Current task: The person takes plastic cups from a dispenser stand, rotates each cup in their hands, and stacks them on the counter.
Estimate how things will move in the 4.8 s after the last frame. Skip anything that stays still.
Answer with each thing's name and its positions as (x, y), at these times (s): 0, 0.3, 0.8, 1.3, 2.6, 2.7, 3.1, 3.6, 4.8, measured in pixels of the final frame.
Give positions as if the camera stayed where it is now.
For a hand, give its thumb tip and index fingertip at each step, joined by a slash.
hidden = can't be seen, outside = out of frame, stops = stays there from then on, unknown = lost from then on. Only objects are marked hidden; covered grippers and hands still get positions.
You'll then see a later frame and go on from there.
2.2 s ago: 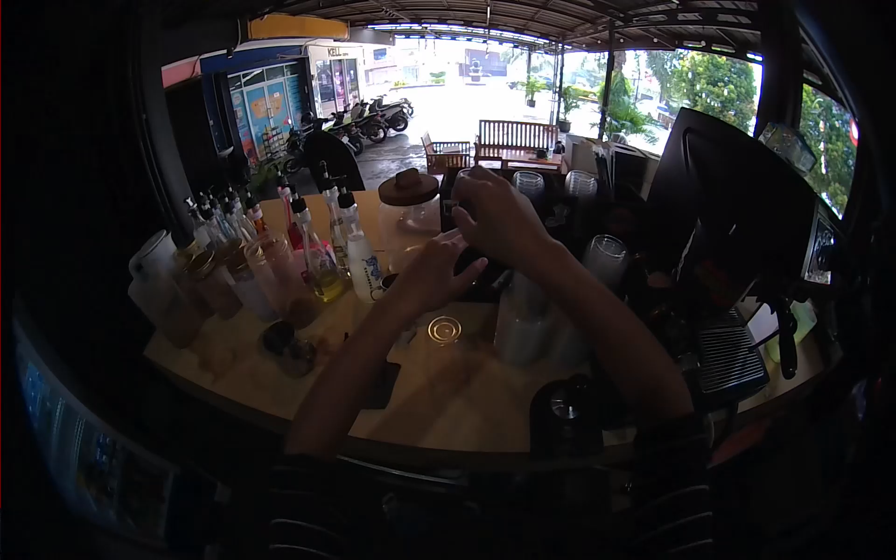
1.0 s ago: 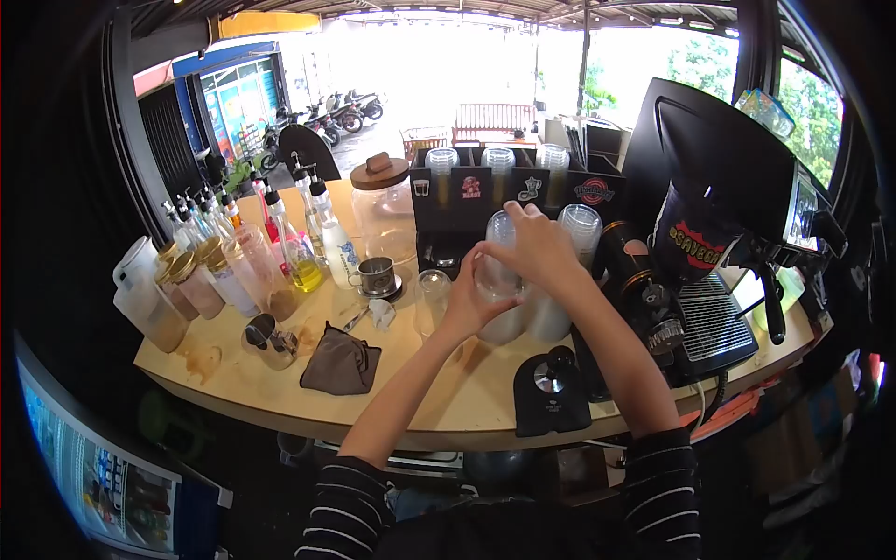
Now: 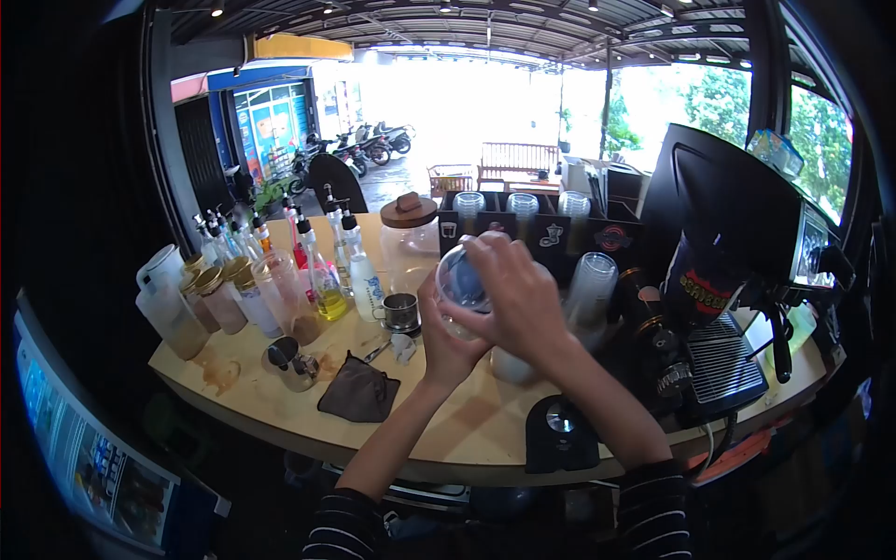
clear plastic cup: (466, 284) (412, 302) (418, 296) (472, 280) (452, 303) (451, 305) (446, 313) (448, 315) (469, 172)
left hand: (508, 324)/(451, 269) (421, 320)/(388, 284) (416, 297)/(383, 270) (423, 317)/(406, 299) (400, 329)/(408, 312) (401, 327)/(422, 312) (393, 327)/(430, 309) (394, 328)/(426, 312) (457, 237)/(445, 208)
right hand: (453, 302)/(474, 238) (457, 307)/(475, 284) (456, 321)/(458, 294) (468, 302)/(489, 237) (446, 307)/(474, 267) (448, 302)/(477, 265) (450, 291)/(468, 270) (445, 299)/(468, 279) (462, 169)/(472, 133)

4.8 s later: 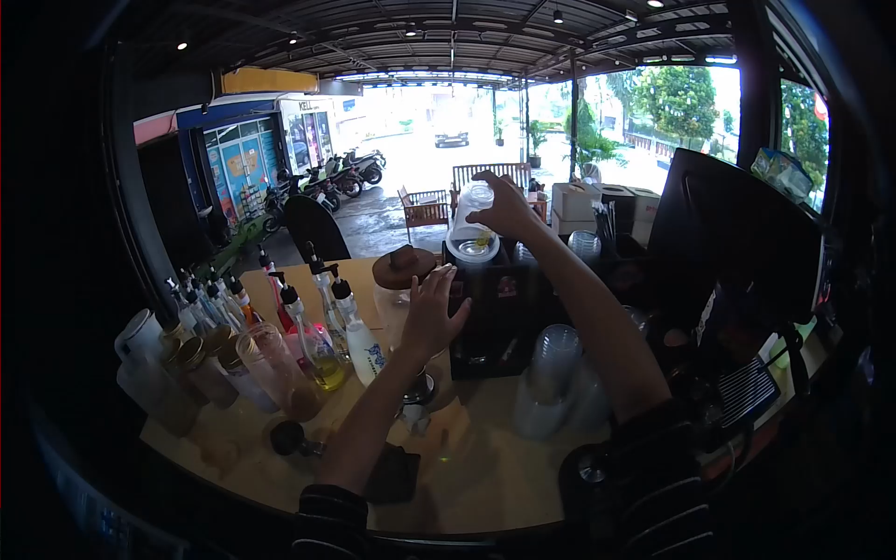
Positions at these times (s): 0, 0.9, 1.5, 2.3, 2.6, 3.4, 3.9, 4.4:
clear plastic cup: (475, 224) (467, 255) stops
clear plastic cup: hidden hidden hidden (489, 365) (487, 370) (463, 352) (361, 376) (382, 388)
stack of clear plastic cups: (549, 381) (549, 381) (549, 381) (489, 398) (488, 410) (489, 394) stops
left hand: (468, 301)/(452, 267) (469, 304)/(452, 268) (513, 356)/(484, 297) (508, 424)/(475, 376) (507, 424)/(473, 378) (491, 424)/(447, 371) (355, 406)/(335, 357) (379, 421)/(362, 364)
right hand: (467, 221)/(474, 177) (463, 269)/(469, 233) (475, 276)/(480, 236) (494, 416)/(519, 343) (485, 424)/(506, 346) (487, 388)/(493, 319) (423, 401)/(428, 335) (422, 366)/(413, 376)

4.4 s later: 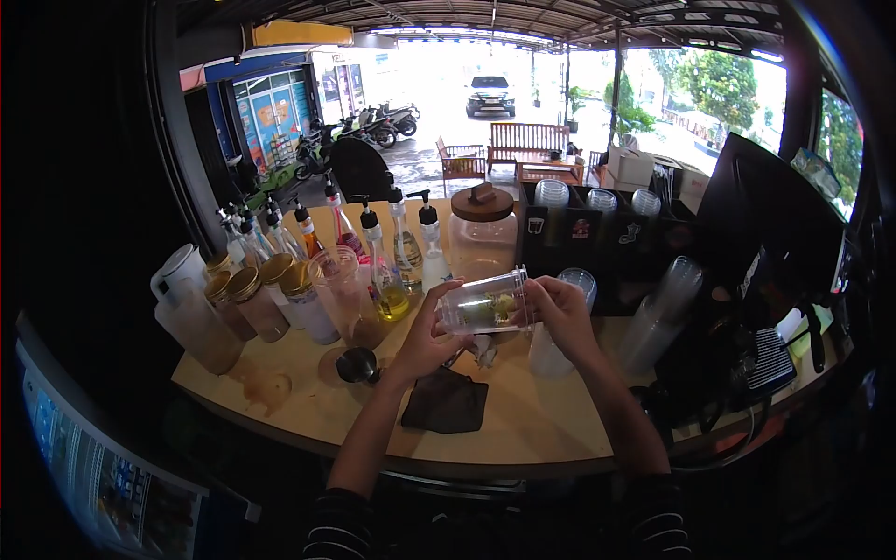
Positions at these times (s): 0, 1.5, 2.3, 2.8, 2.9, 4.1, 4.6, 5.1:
clear plastic cup: (484, 305) (525, 278) (620, 173) (604, 187) (603, 190) (602, 202) stops
left hand: (475, 339)/(462, 283) (535, 284)/(512, 262) (596, 226)/(585, 202) (593, 237)/(586, 207) (594, 237)/(587, 209) (591, 225)/(583, 203) (561, 367)/(537, 304) (568, 360)/(549, 312)
right hand: (530, 282)/(516, 294) (573, 297)/(556, 304) (607, 169)/(618, 127) (596, 192)/(598, 172) (596, 200)/(597, 180) (600, 231)/(604, 197) (557, 352)/(588, 283) (551, 352)/(582, 299)

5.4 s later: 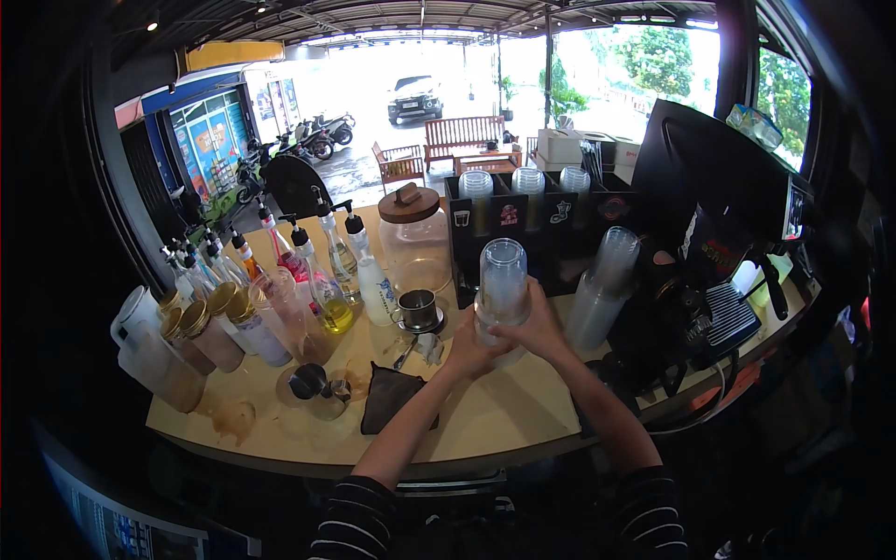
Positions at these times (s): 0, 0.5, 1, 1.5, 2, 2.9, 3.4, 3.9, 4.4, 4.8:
clear plastic cup: (503, 283) (416, 271) (366, 296) (363, 295) (365, 289) (401, 287) (467, 238) (592, 155) (577, 160) (575, 169)
left hand: (515, 348)/(490, 302) (416, 281)/(372, 232) (347, 298)/(338, 280) (349, 303)/(336, 281) (354, 296)/(339, 273) (391, 289)/(372, 264) (494, 255)/(455, 217) (566, 219)/(534, 170) (542, 228)/(515, 188) unknown
right hand: (493, 330)/(520, 276) (458, 305)/(454, 231) (410, 273)/(397, 286) (404, 281)/(389, 281) (406, 274)/(390, 272) (447, 279)/(427, 278) (520, 273)/(534, 233) (579, 156)/(601, 117) (566, 167)/(572, 134) (569, 181)/(566, 152)

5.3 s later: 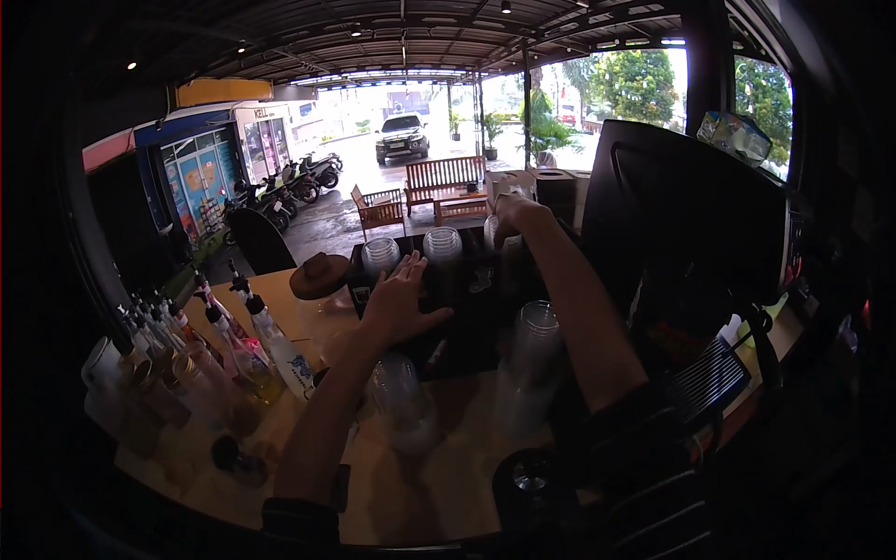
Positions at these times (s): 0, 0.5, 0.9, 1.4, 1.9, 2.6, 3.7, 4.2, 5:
clear plastic cup: hidden hidden (394, 388) (394, 388) (401, 391) (402, 371) (248, 414) (253, 414) (277, 403)
stack of clear plastic cups: (405, 403) (405, 403) (405, 403) (405, 403) (401, 414) (396, 423) (397, 406) stops
left hand: (448, 314)/(421, 258) (448, 312)/(419, 257) (429, 286)/(411, 242) (372, 433)/(339, 369) (408, 448)/(391, 392) (410, 447)/(391, 394) (241, 423)/(225, 390) (221, 398)/(240, 393) (251, 399)/(264, 387)
right hand: (497, 249)/(499, 219) (497, 249)/(500, 219) (468, 248)/(479, 222) (382, 409)/(409, 332) (382, 439)/(420, 379) (375, 426)/(407, 366) (280, 401)/(275, 407) (289, 444)/(278, 432) (301, 415)/(292, 397)

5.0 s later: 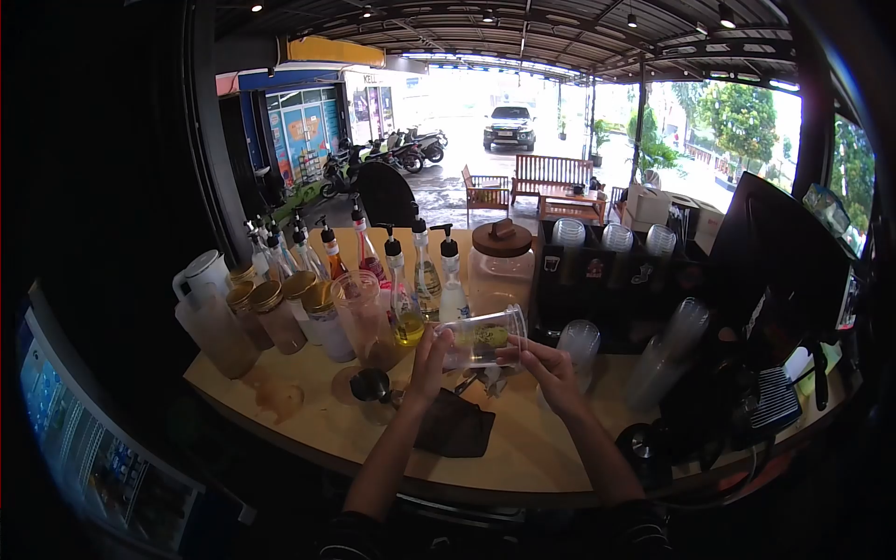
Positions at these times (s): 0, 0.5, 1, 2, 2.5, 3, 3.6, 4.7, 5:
clear plastic cup: (480, 340) (484, 345) (489, 345) (588, 292) (594, 207) (573, 222) (569, 228) (570, 237) (570, 237)
left hand: (445, 333)/(450, 325) (476, 359)/(463, 324) (483, 363)/(470, 325) (584, 327)/(573, 262) (565, 281)/(553, 243) (569, 282)/(557, 244) (568, 283)/(557, 243) (574, 402)/(544, 356) (569, 407)/(549, 364)
right hand: (524, 350)/(508, 334) (529, 354)/(512, 340) (532, 359)/(517, 346) (581, 319)/(593, 251) (578, 202)/(589, 163) (559, 228)/(557, 199) (565, 245)/(561, 211) (556, 381)/(596, 348) (547, 405)/(582, 364)

